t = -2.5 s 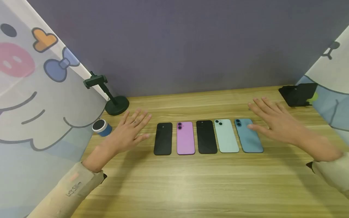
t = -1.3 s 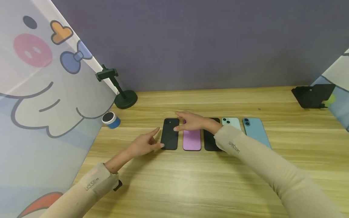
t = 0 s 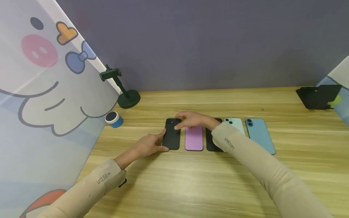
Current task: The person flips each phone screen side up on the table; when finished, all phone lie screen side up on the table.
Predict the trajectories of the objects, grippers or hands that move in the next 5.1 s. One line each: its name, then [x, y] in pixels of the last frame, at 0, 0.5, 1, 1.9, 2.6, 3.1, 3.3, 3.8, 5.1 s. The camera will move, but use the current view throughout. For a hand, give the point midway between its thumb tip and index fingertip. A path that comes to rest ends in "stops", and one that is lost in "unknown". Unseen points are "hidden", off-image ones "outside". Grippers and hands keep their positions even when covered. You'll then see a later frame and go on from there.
left hand: [166, 141] [166, 141] [167, 140] [166, 140] [166, 140] [168, 140] [172, 140] [176, 140] [174, 136]
right hand: [174, 122] [172, 121] [173, 121] [175, 122] [174, 121] [175, 121] [175, 121] [175, 121] [173, 113]

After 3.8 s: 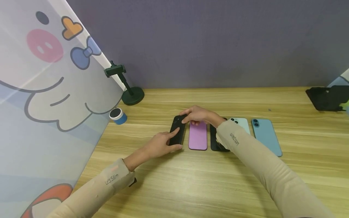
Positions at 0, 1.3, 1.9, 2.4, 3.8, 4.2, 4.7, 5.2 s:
black phone: [177, 131] [176, 129] [175, 127] [173, 124] [175, 126] [175, 129] [176, 131] [176, 132]
left hand: [180, 139] [178, 135] [168, 130] [163, 125] [168, 132] [169, 135] [170, 137] [170, 138]
right hand: [179, 119] [178, 112] [181, 109] [182, 113] [180, 115] [179, 118] [180, 121] [180, 122]

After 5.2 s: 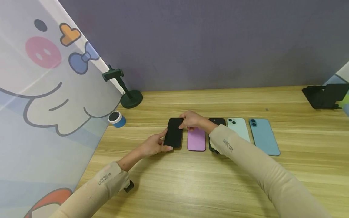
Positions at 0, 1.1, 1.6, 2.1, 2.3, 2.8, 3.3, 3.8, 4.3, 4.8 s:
left hand: [168, 139] [170, 140] [170, 141] [170, 142] [170, 142] [171, 138] [185, 137] [191, 144] stops
right hand: [178, 123] [178, 124] [178, 125] [178, 126] [178, 126] [180, 122] [199, 120] stops

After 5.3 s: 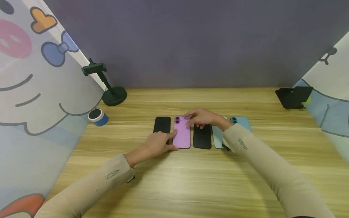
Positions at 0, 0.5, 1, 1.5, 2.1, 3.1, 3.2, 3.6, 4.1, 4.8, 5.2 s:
pink-purple phone: [182, 132] [181, 133] [181, 132] [182, 132] [181, 131] [181, 131] [181, 131] [180, 130] [179, 128] [178, 124] [177, 121]
left hand: [177, 142] [176, 142] [175, 141] [175, 141] [175, 141] [184, 139] [185, 139] [185, 137] [181, 136] [170, 126] [167, 124]
right hand: [184, 121] [183, 120] [183, 120] [184, 120] [184, 119] [182, 118] [182, 118] [181, 116] [182, 111] [185, 109] [187, 111]

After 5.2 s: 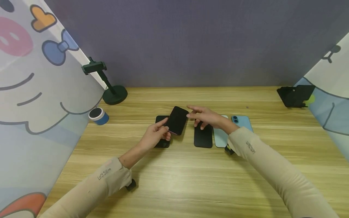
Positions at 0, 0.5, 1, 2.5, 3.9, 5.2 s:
pink-purple phone: [177, 121] [178, 120] [179, 124] [182, 130] [183, 132] [183, 135]
left hand: [167, 123] [169, 123] [172, 128] [176, 136] [178, 139] [176, 140]
right hand: [188, 110] [186, 109] [185, 113] [185, 119] stops

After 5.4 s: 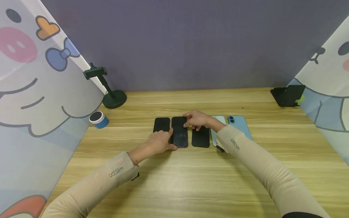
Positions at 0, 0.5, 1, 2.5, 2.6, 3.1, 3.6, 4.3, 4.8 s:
pink-purple phone: [180, 132] [180, 132] [177, 123] stops
left hand: [174, 140] [174, 140] [177, 135] [196, 139] [196, 139] [197, 140] [196, 140] stops
right hand: [182, 121] [182, 121] [186, 118] [202, 117] stops

